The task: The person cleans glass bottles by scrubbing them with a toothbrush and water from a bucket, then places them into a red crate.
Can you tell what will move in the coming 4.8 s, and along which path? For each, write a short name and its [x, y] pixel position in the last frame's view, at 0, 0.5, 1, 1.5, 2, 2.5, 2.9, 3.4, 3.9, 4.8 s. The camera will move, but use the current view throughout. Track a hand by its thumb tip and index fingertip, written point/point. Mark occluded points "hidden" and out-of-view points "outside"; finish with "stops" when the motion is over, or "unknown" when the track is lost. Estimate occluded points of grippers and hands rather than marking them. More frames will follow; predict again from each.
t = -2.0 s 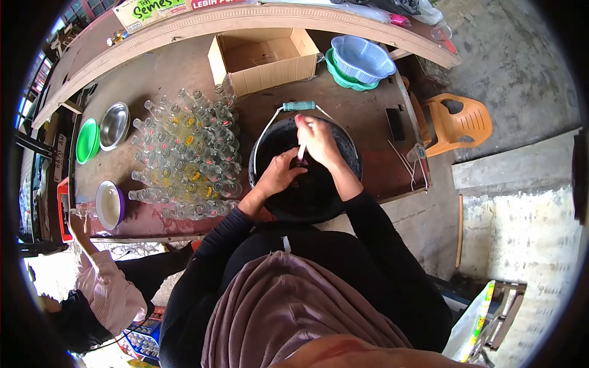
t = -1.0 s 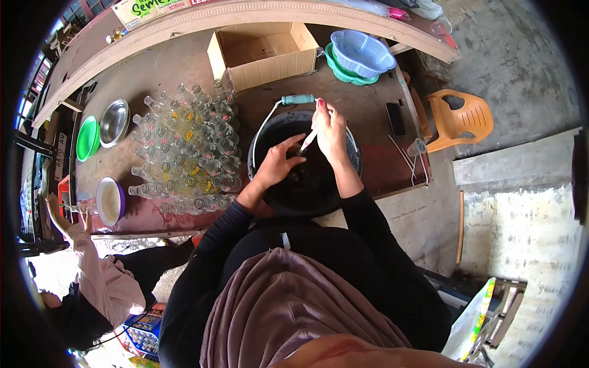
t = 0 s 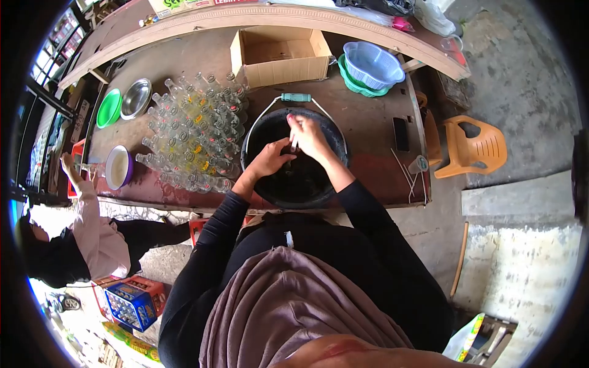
pink and white toothbrush: [294, 139] [309, 134] [302, 136] [300, 141] [301, 134] [300, 135] [308, 135] [307, 155] [304, 153] [291, 157]
clear glass bottle: [289, 160] [295, 161] [293, 158] [294, 162] [292, 156] [292, 153] [292, 157] [283, 147] [284, 155] [283, 158]
left hand: [295, 154]/[296, 142] [299, 152]/[295, 138] [294, 155]/[292, 141] [301, 155]/[297, 140] [302, 157]/[299, 136] [297, 158]/[299, 145] [296, 158]/[296, 143] [278, 149]/[274, 138] [282, 153]/[275, 144] [280, 157]/[277, 150]
right hand: [289, 113]/[290, 128] [312, 102]/[308, 117] [301, 107]/[298, 122] [295, 112]/[296, 127] [302, 104]/[299, 119] [299, 106]/[299, 122] [322, 105]/[315, 116] [320, 162]/[317, 154] [317, 164]/[312, 156] [302, 168]/[299, 160]

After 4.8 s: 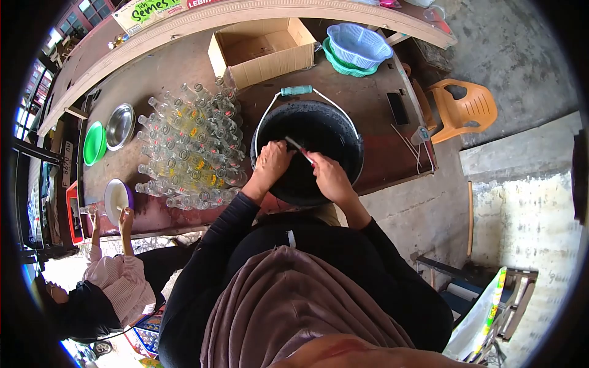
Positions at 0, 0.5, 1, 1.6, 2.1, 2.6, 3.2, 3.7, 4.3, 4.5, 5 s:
pink and white toothbrush: [304, 153] [314, 151] [319, 160] [335, 145] [355, 128] [367, 119] [366, 119] [351, 114] [340, 125] [340, 128] [328, 137]
clear glass bottle: [293, 155] [294, 153] [299, 157] [288, 141] [313, 147] [348, 151] [316, 132] [186, 66] [206, 73] [212, 78] [208, 81]
left hand: [289, 155]/[285, 148] [292, 150]/[287, 140] [292, 145]/[288, 140] [256, 128]/[254, 126] [268, 125]/[271, 126] [302, 138]/[310, 145] [260, 110]/[266, 108] [159, 71]/[151, 67] [205, 61]/[198, 55] [214, 71]/[208, 65] [209, 71]/[203, 67]
right hand: [317, 162]/[312, 154] [324, 158]/[320, 152] [325, 164]/[322, 159] [348, 155]/[344, 146] [349, 158]/[356, 135] [356, 153]/[373, 131] [352, 153]/[364, 130] [347, 137]/[355, 127] [343, 142]/[349, 135] [345, 145]/[350, 138] [333, 152]/[337, 146]

